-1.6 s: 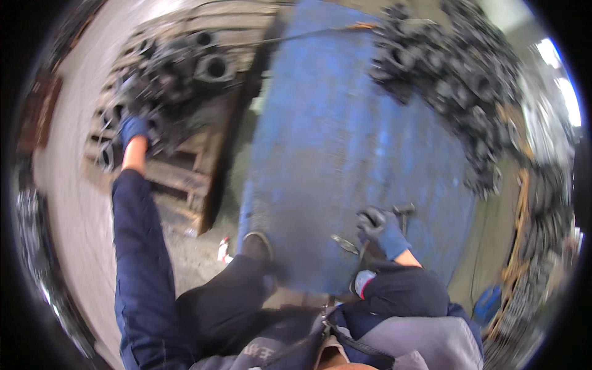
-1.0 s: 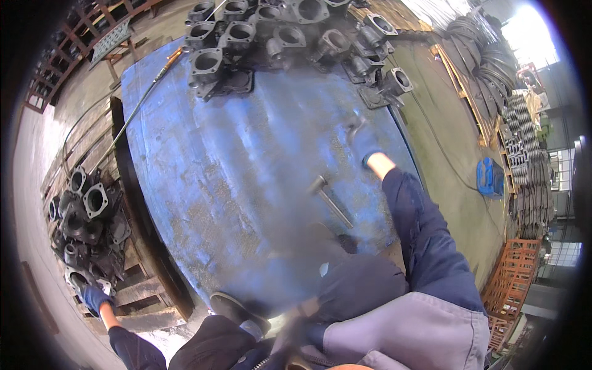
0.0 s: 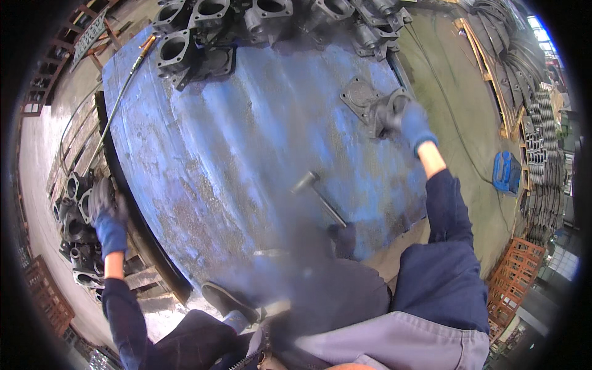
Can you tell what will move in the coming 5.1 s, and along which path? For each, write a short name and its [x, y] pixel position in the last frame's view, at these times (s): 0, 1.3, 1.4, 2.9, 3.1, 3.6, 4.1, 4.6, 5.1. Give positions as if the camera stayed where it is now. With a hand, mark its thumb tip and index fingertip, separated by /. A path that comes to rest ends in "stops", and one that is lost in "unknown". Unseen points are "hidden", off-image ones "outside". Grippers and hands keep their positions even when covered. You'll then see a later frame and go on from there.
gray flanged cast metal housing: [375, 107] [247, 196] [247, 197] [261, 192] [263, 190] [254, 208] [262, 220] [269, 213] [255, 217]
left hand: [115, 198]/[103, 179] [227, 211]/[230, 209] [233, 210]/[237, 209] [245, 208]/[250, 212] [243, 203]/[248, 203] [234, 212]/[244, 218] [240, 213]/[244, 207] [245, 213]/[247, 209] [247, 219]/[246, 208]
right hand: [386, 111]/[397, 106] [251, 217]/[260, 207] [254, 214]/[261, 206] [285, 153]/[282, 156] [289, 151]/[290, 154] [286, 167]/[284, 169] [297, 192]/[300, 180] [308, 188]/[307, 188] [287, 188]/[290, 192]

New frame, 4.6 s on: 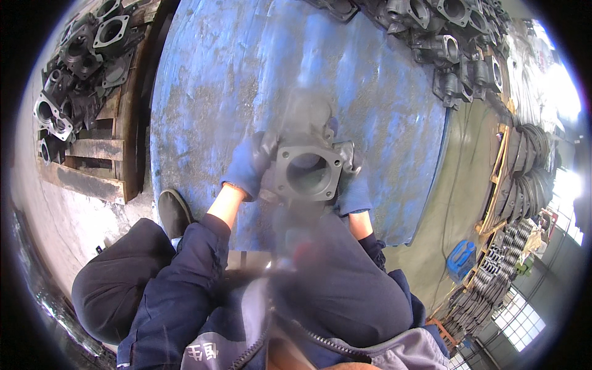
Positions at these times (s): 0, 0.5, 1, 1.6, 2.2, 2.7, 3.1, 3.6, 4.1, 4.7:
gray flanged cast metal housing: [306, 153] [294, 147] [285, 148] [300, 146] [257, 128] [257, 130] [260, 131] [279, 134] [307, 151] [324, 152]
left hand: [275, 139]/[271, 139] [265, 147]/[266, 138] [268, 161]/[268, 152] [266, 121]/[261, 134] [233, 101]/[229, 107] [217, 93]/[220, 105] [232, 101]/[223, 107] [244, 121]/[244, 129] [280, 154]/[280, 137] [287, 150]/[276, 114]
right hand: [339, 157]/[336, 156] [338, 141]/[331, 148] [325, 128]/[327, 137] [328, 151]/[327, 150] [288, 142]/[295, 129] [287, 92]/[307, 65] [301, 136]/[304, 135] [319, 140]/[305, 138] [361, 144]/[347, 159] [364, 156]/[359, 162]

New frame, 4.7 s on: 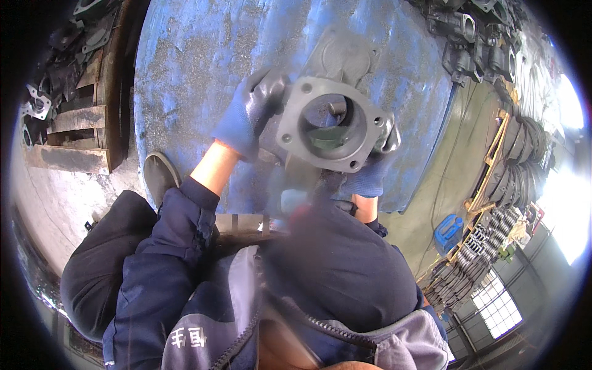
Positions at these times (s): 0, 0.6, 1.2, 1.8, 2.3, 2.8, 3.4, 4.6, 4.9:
gray flanged cast metal housing: [330, 111] [318, 111] [311, 110] [322, 112] [314, 108] [326, 110] [322, 109] [295, 77] [288, 81]
left hand: [289, 106]/[276, 67] [275, 107]/[277, 88] [275, 118]/[276, 99] [280, 118]/[280, 101] [278, 113]/[276, 93] [284, 143]/[267, 86] [271, 87]/[267, 88] [220, 50]/[247, 67] [220, 56]/[247, 69]
right hand: [375, 120]/[368, 126] [362, 118]/[363, 116] [367, 113]/[358, 120] [374, 106]/[353, 126] [368, 108]/[354, 120] [376, 105]/[354, 112] [372, 109]/[357, 112] [358, 114]/[329, 107] [345, 109]/[329, 102]

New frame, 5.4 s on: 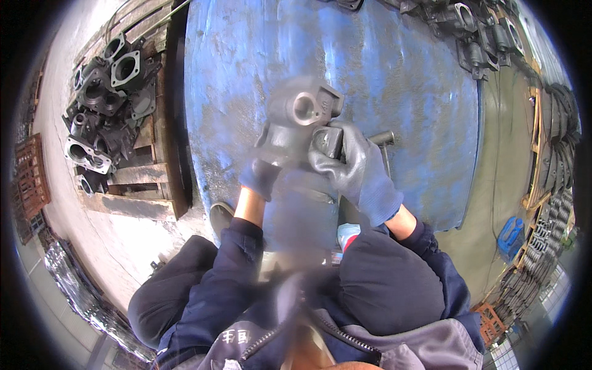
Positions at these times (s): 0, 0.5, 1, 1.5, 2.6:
gray flanged cast metal housing: [299, 125] [277, 147] [290, 141] [301, 135] [313, 126]
left hand: [283, 138]/[281, 122] [289, 154]/[291, 143] [234, 113]/[260, 110] [240, 109]/[251, 112] [300, 150]/[282, 135]
right hand: [317, 156]/[328, 129] [301, 187]/[268, 169] [334, 126]/[325, 123] [342, 121]/[328, 121] [348, 129]/[334, 134]

